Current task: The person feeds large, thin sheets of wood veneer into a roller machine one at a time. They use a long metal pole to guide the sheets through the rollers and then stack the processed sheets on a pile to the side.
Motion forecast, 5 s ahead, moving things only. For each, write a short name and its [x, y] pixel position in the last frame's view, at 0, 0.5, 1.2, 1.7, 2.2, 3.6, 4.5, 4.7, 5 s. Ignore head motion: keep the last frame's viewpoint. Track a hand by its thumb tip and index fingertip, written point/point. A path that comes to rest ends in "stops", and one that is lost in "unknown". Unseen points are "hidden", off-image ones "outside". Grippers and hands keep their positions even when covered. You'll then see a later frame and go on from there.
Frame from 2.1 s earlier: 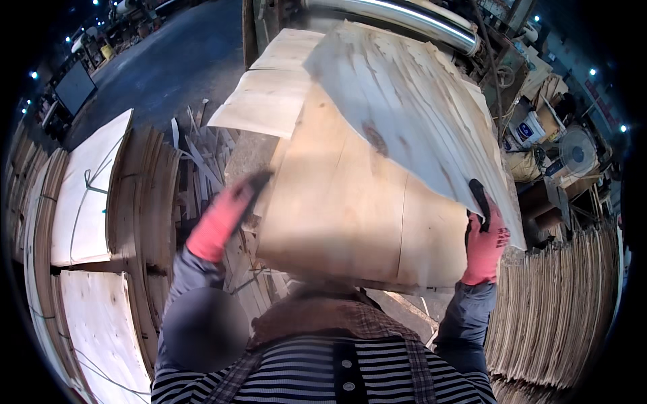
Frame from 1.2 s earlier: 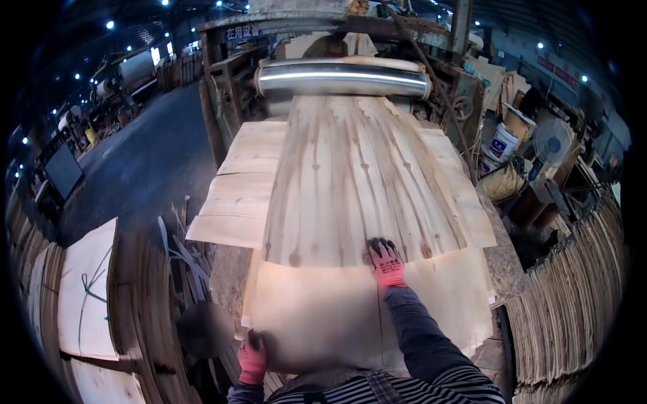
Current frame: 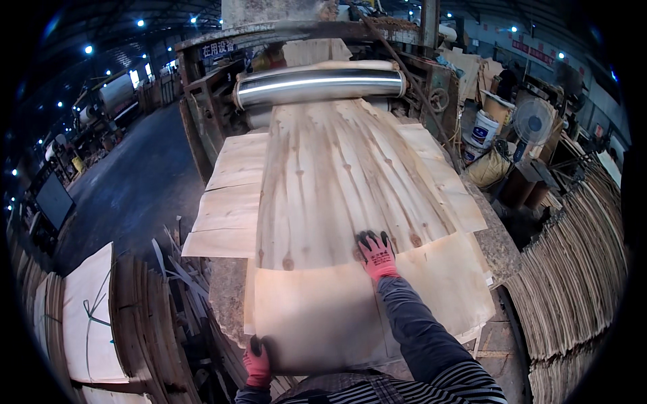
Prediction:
dark-streaked veneer sheet: [346, 175] [340, 172] [325, 132] [302, 116] hidden hidden hidden hidden hidden
pale veneer sheet: [346, 308] [346, 308] [346, 308] [347, 220] [336, 223] [338, 190] [326, 167] [326, 157] [341, 134]
left hand: [263, 344]/[253, 336] [264, 348]/[254, 339] [263, 352]/[253, 344] [269, 343]/[262, 335] [258, 332]/[267, 320] [270, 350]/[254, 334] [262, 344]/[254, 331] stops
right hand: [362, 262]/[360, 241] [365, 268]/[360, 248] [339, 205]/[344, 184] [363, 362]/[371, 327] [382, 363]/[387, 336] [381, 319]/[374, 296] [373, 275]/[366, 254] [367, 246]/[362, 226] [355, 203]/[359, 183]

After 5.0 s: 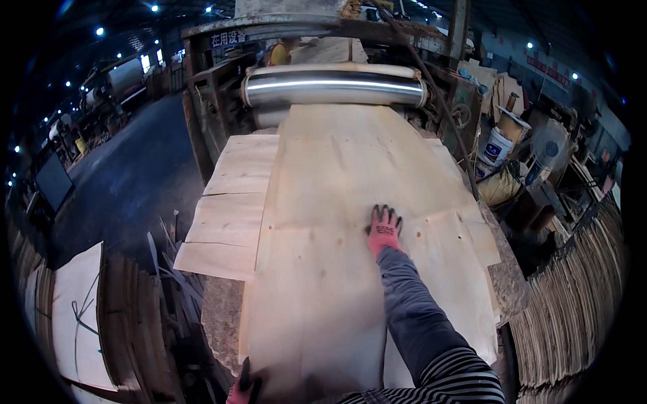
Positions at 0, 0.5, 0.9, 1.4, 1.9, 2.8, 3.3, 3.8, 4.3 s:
pale veneer sheet: [359, 157] [328, 157] hidden hidden hidden hidden hidden hidden hidden
pale veneer sheet with cracks: [349, 293] [360, 268] [308, 304] [345, 216] [333, 158] hidden hidden hidden hidden
veneer sheet with brown streak: hidden hidden hidden [347, 369] [347, 369] [336, 294] [335, 291] [338, 244] [330, 172]
left hand: [259, 381]/[248, 365] [255, 390]/[257, 373] [210, 366]/[203, 337] [275, 390]/[254, 372] [268, 385]/[254, 369] [270, 394]/[259, 372] [266, 391]/[266, 363] [242, 365]/[234, 336] [271, 391]/[247, 370]
right hand: [364, 231]/[371, 209] [386, 400]/[390, 376] [415, 398]/[428, 372] [387, 332]/[380, 314] [353, 240]/[358, 216] outside/[391, 380] outside/[410, 376] [392, 365]/[383, 338] [350, 246]/[354, 218]

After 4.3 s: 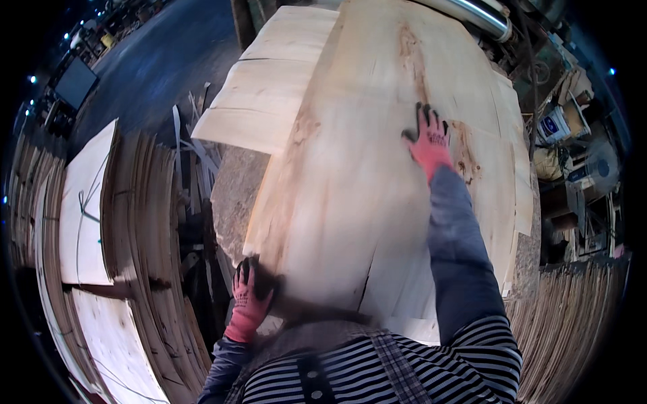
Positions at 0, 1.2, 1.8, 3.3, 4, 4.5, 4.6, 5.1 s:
veneer sheet with brown streak: [379, 207] [421, 111] [431, 36] hidden hidden hidden hidden hidden
veneer sheet with brown streak: hidden [370, 275] [370, 275] [414, 46] [321, 37] hidden hidden hidden
veneer sheet with brown streak: hidden hidden hidden [373, 199] [388, 205] [370, 137] [384, 98] [399, 26]
left hand: [271, 290]/[252, 261] [266, 289]/[259, 272] [263, 279]/[257, 263] [275, 284]/[267, 264] [320, 334]/[326, 303] [275, 282]/[255, 255] [275, 278]/[252, 251] [256, 274]/[245, 249]
right hand: [407, 143]/[420, 114] [435, 229]/[445, 198] [386, 233]/[401, 196] [415, 128]/[428, 109] [402, 344]/[432, 327] [411, 284]/[419, 250] [414, 240]/[422, 209] [365, 175]/[379, 142]

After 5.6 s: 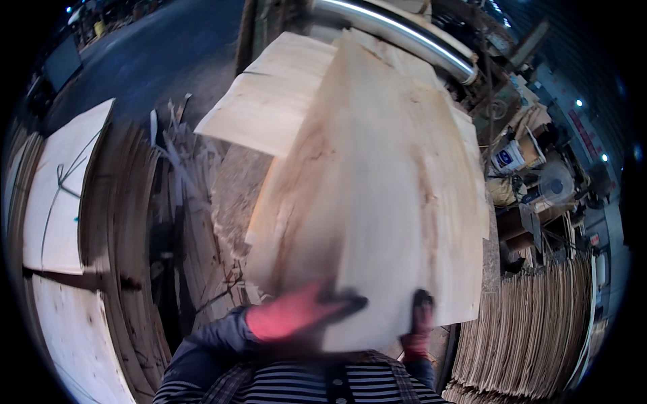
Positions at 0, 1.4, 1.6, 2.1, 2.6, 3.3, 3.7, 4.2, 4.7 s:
veneer sheet with brown streak: [399, 192] [383, 58] [383, 58] hidden hidden hidden hidden hidden hidden
veneer sheet with brown streak: [298, 207] [392, 173] [380, 188] [362, 159] [406, 87] [359, 62] hidden hidden hidden
veneer sheet with brown streak: hidden hidden [332, 211] [332, 211] [332, 211] [400, 178] [369, 167] [395, 85] [386, 62]
veneer sheet with brown streak: hidden hidden hidden hidden hidden [341, 216] [341, 216] [341, 216] [386, 190]
left hand: [350, 303]/[347, 286] [270, 279]/[268, 254] [357, 328]/[348, 269] [272, 283]/[257, 255] [271, 285]/[257, 272] [360, 340]/[360, 275] [272, 286]/[260, 262] [268, 281]/[259, 270] [316, 278]/[316, 262]
right hand: [395, 322]/[412, 303] [349, 309]/[359, 275] [387, 315]/[404, 293] [406, 303]/[414, 275] [379, 148]/[389, 130] [392, 321]/[415, 296] [403, 299]/[420, 274] [377, 152]/[386, 132] [360, 325]/[378, 288]

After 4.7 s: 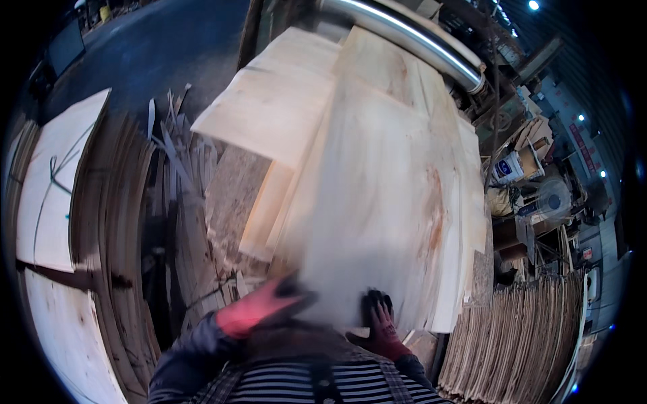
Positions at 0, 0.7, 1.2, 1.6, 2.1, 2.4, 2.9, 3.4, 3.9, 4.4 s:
veneer sheet with brown streak: [384, 202] [385, 153] [404, 101] [404, 74] hidden hidden hidden hidden hidden hidden
pale veneer sheet with small knots: hidden [341, 276] [341, 276] [391, 175] [382, 177] [380, 171] [414, 121] [429, 93] [418, 62] hidden
pale veneer sheet with small knots: hidden hidden hidden hidden hidden hidden [350, 244] [350, 244] [409, 176] [406, 176]
left hand: [309, 296]/[310, 278] [285, 235]/[271, 216] [267, 230]/[255, 224] [276, 224]/[266, 216] [267, 226]/[261, 209] [279, 236]/[274, 216] [305, 262]/[296, 232] [289, 236]/[284, 227] [352, 230]/[348, 223] [308, 265]/[306, 241]
right hand: [351, 336]/[371, 300] [386, 272]/[396, 246] [373, 153]/[381, 137] [366, 288]/[381, 251] [385, 256]/[403, 233] [364, 267]/[375, 239] [405, 233]/[417, 211] [381, 160]/[390, 145] [363, 300]/[382, 274] [393, 322]/[407, 302]

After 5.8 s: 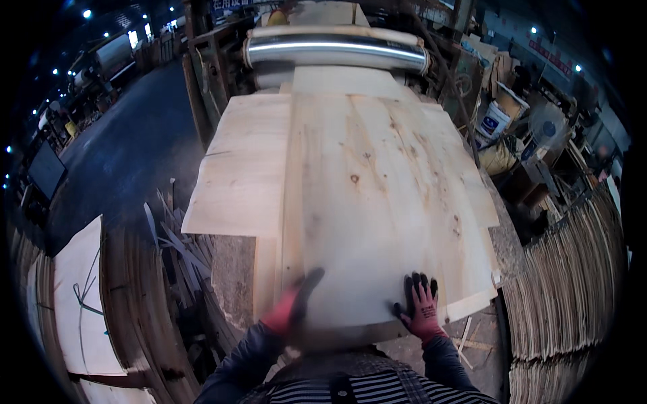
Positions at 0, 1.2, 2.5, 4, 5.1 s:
knotty veneer sheet: [379, 197] [375, 137] hidden hidden hidden
knotty veneer sheet: hidden [363, 259] [377, 187] [335, 72] hidden
knotty veneer sheet: hidden hidden hidden [340, 202] [347, 83]
left hand: [316, 291]/[319, 271] [284, 302]/[269, 283] [300, 322]/[285, 293] [300, 320]/[293, 302] [309, 291]/[308, 279]
right hand: [399, 317]/[414, 286] [377, 217]/[380, 190] [417, 317]/[424, 294] [410, 339]/[412, 314] [379, 337]/[387, 302]

